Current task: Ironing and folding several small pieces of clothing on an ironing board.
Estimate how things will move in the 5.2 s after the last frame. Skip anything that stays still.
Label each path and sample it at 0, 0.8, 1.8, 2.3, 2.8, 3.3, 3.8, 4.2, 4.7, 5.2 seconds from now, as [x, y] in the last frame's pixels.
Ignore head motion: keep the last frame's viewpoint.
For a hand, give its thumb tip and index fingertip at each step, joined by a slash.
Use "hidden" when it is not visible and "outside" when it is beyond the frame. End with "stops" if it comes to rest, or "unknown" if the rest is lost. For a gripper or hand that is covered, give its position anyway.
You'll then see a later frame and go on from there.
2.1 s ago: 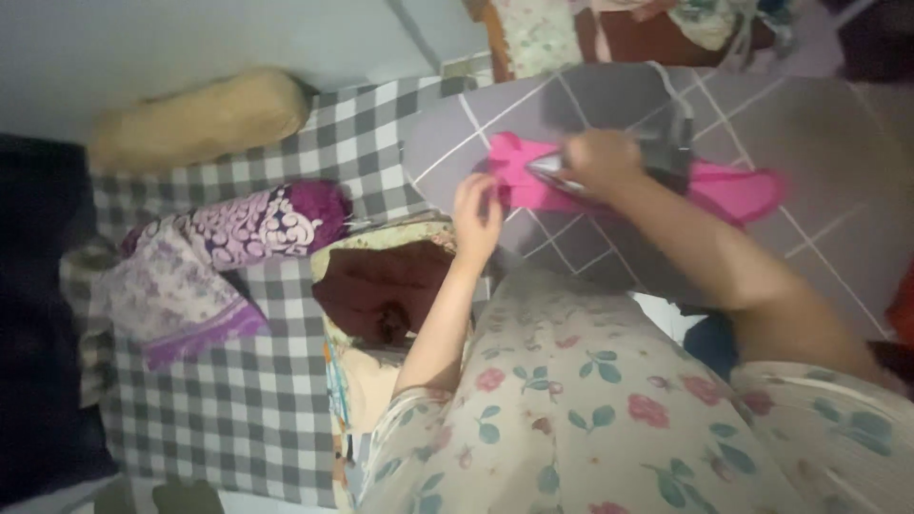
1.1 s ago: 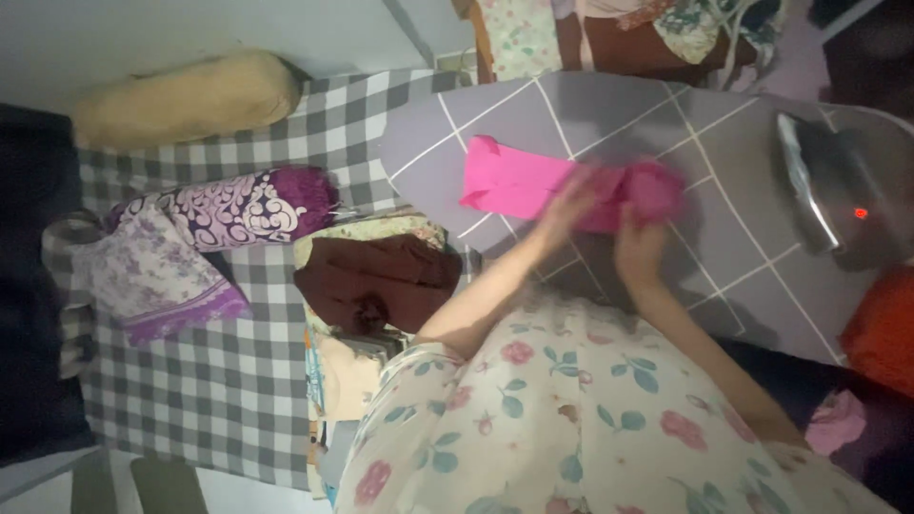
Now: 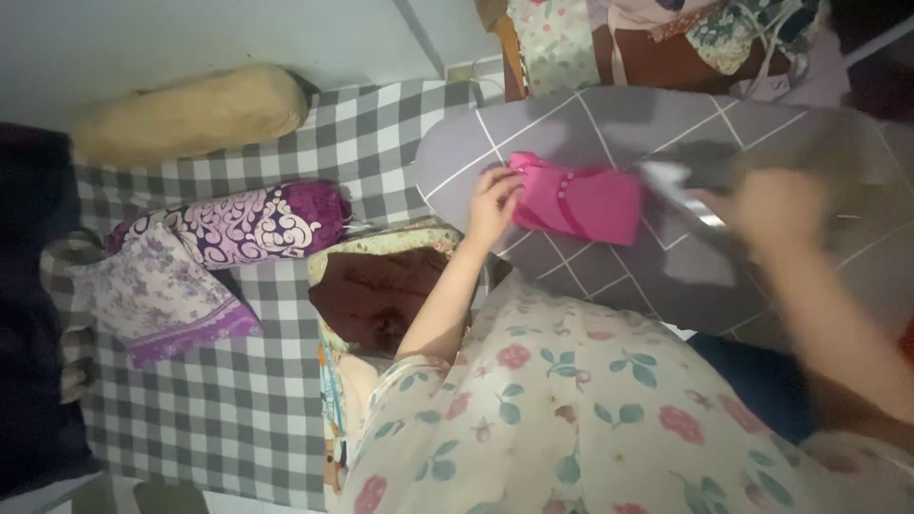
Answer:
clothes iron: [728, 208] [696, 252] [774, 170] [808, 173] [808, 173] [808, 180] [644, 200] [655, 193] [615, 226] [853, 190]
bright pink top with flower: [576, 201] [579, 208] [591, 184] [580, 182] [535, 200] [601, 196] [580, 208] [578, 206] [579, 200] [589, 214]
left hand: [518, 190]/[518, 175] [541, 190]/[545, 168] [551, 248]/[546, 218] [544, 218]/[521, 193] [518, 232]/[530, 198] [519, 191]/[512, 177] [542, 248]/[536, 235] [530, 241]/[527, 237] [484, 217]/[490, 208] [544, 214]/[545, 194]
right hand: [694, 199]/[749, 189] [656, 259]/[690, 243] [738, 159]/[803, 158] [623, 142]/[649, 136] [549, 193]/[557, 167] [723, 171]/[770, 147] [603, 198]/[627, 176] [607, 203]/[631, 178] [568, 238]/[585, 216] [669, 201]/[681, 173]

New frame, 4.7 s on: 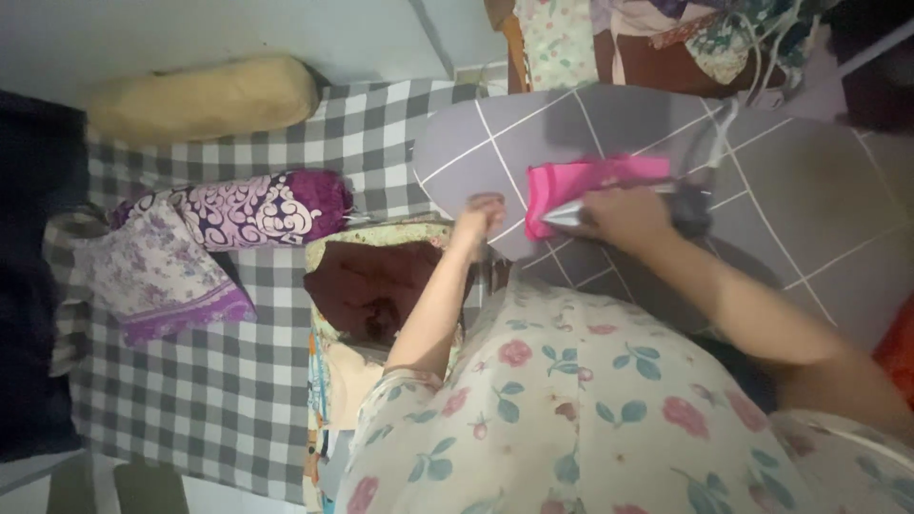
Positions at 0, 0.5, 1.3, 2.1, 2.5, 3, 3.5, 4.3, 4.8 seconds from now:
clothes iron: [628, 214] [881, 185] stops
bright pink top with flower: [593, 188] [602, 204] [593, 19] outside stops
small black shirt: hidden hidden hidden hidden outside outside outside [767, 166] [755, 143]
left hand: [495, 204]/[502, 195] [556, 202]/[558, 183] outside [716, 74]/[728, 30] [836, 144]/[857, 106] [807, 192]/[822, 166] [830, 190]/[852, 167] [766, 124]/[752, 82] [680, 22]/outside
right hand: [580, 227]/[598, 206] [684, 196]/[699, 168] [622, 73]/[627, 52] outside outside outside outside [870, 187]/[871, 189] [848, 215]/[869, 196]

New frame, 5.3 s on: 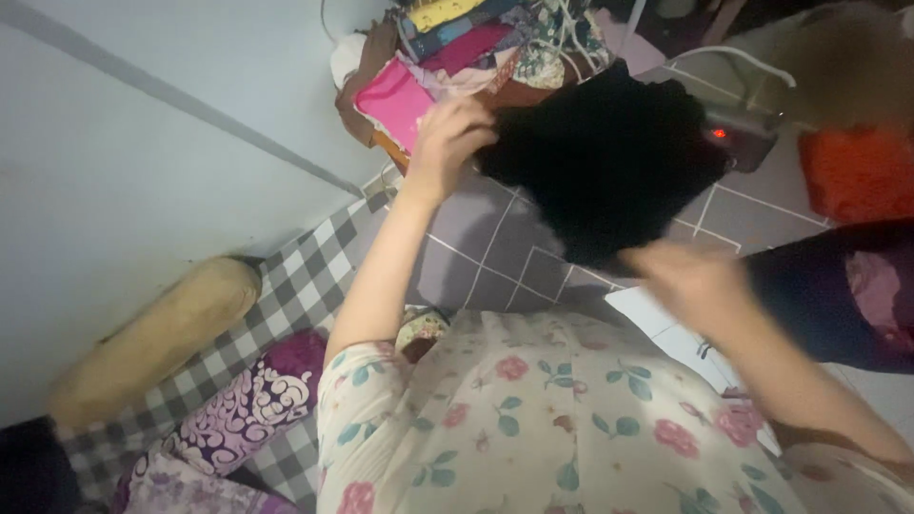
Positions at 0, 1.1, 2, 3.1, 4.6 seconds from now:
clothes iron: [735, 140] [671, 172] [440, 231] [505, 263] [671, 182]
small black shirt: [603, 164] [528, 239] [519, 244] [504, 217] [498, 221]
left hand: [479, 148]/[487, 138] [475, 315]/[475, 308] [479, 330]/[473, 321] [487, 345]/[494, 331] [445, 294]/[426, 281]
right hand: [639, 287]/[638, 258] [654, 171]/[702, 154] [422, 249]/[433, 223] [488, 284]/[501, 264] [659, 176]/[697, 159]

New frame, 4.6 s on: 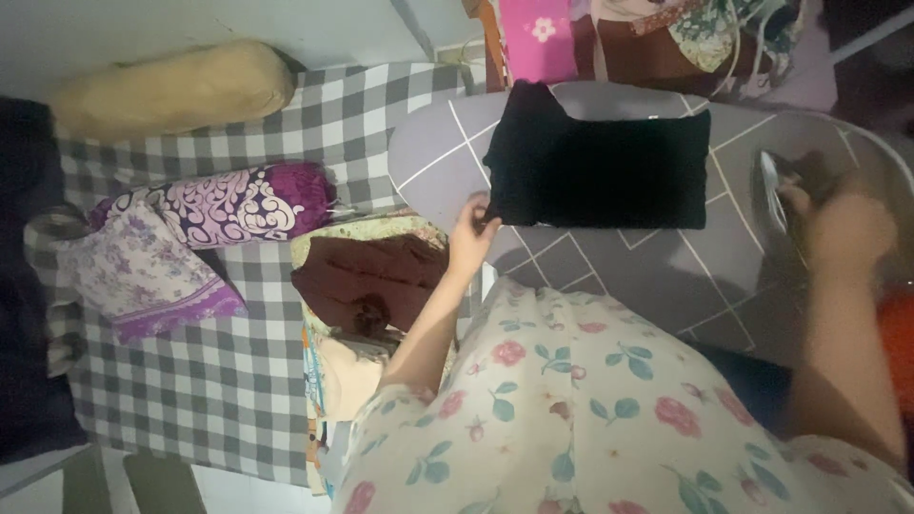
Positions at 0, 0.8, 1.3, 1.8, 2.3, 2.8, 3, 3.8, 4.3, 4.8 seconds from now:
clothes iron: [807, 207] [607, 194] [822, 208] [822, 208] [748, 187] [576, 167] [580, 176] [822, 174] [822, 174] hidden
small black shirt: [597, 166] [592, 156] [591, 163] [584, 180] [591, 188] [603, 184] [603, 184] [591, 173] [543, 175] [542, 167]
left hand: [497, 217]/[483, 195] [477, 222]/[471, 203] [512, 108]/[503, 81] [485, 195]/[503, 187] [507, 180]/[508, 157] [465, 175]/[468, 147] [462, 172]/[471, 144] [551, 198]/[536, 152] [517, 170]/[517, 154] [489, 170]/[469, 149]
right hand: [792, 193]/[846, 193] [558, 198]/[577, 188] [724, 146]/[724, 118] [677, 206]/[675, 177] [714, 175]/[769, 161] [531, 172]/[553, 151] [529, 180]/[542, 164] [676, 172]/[706, 173] [573, 185]/[595, 159] unknown

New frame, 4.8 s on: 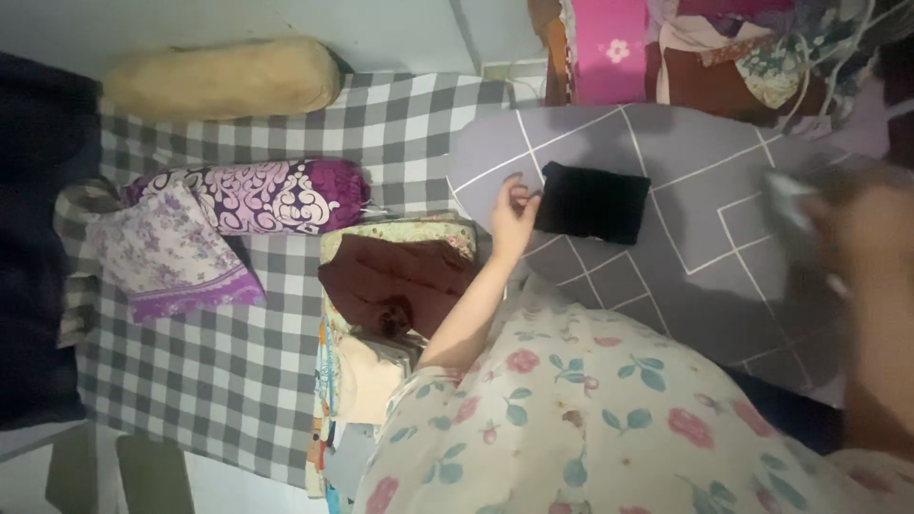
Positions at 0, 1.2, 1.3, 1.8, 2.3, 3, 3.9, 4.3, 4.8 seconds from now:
clothes iron: hidden [781, 259] [808, 261] [667, 194] [748, 235] [863, 246] outside outside outside
small black shirt: [593, 203] [601, 194] [631, 179] [604, 201] [599, 210] [616, 74] [648, 51] stops
left hand: [539, 199]/[522, 176] [587, 190]/[595, 168] [602, 191]/[614, 169] [532, 245]/[541, 232] [564, 216]/[552, 204] [614, 59]/[633, 24] [762, 89]/[784, 41] [871, 230]/[913, 206] [866, 214]/[907, 136]

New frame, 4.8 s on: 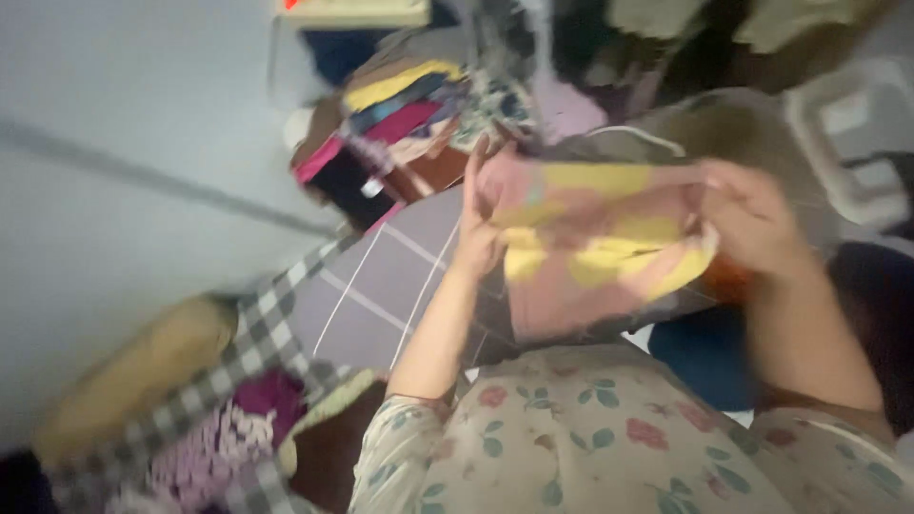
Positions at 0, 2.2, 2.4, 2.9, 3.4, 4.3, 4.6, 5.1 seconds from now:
clothes iron: [614, 154] [614, 154] [614, 154] [614, 154] [614, 154] [614, 154] [614, 154] [536, 200]
pink and yellow shirt: [600, 243] [399, 236] [434, 256] [464, 262] [478, 270] [495, 295] [501, 290] [485, 286]
left hand: [505, 208]/[491, 151] [369, 298]/[367, 299] [382, 346]/[382, 335] [402, 353]/[402, 339] [382, 253]/[369, 255] [383, 256]/[373, 260] [383, 261]/[373, 266] [376, 293]/[372, 275]

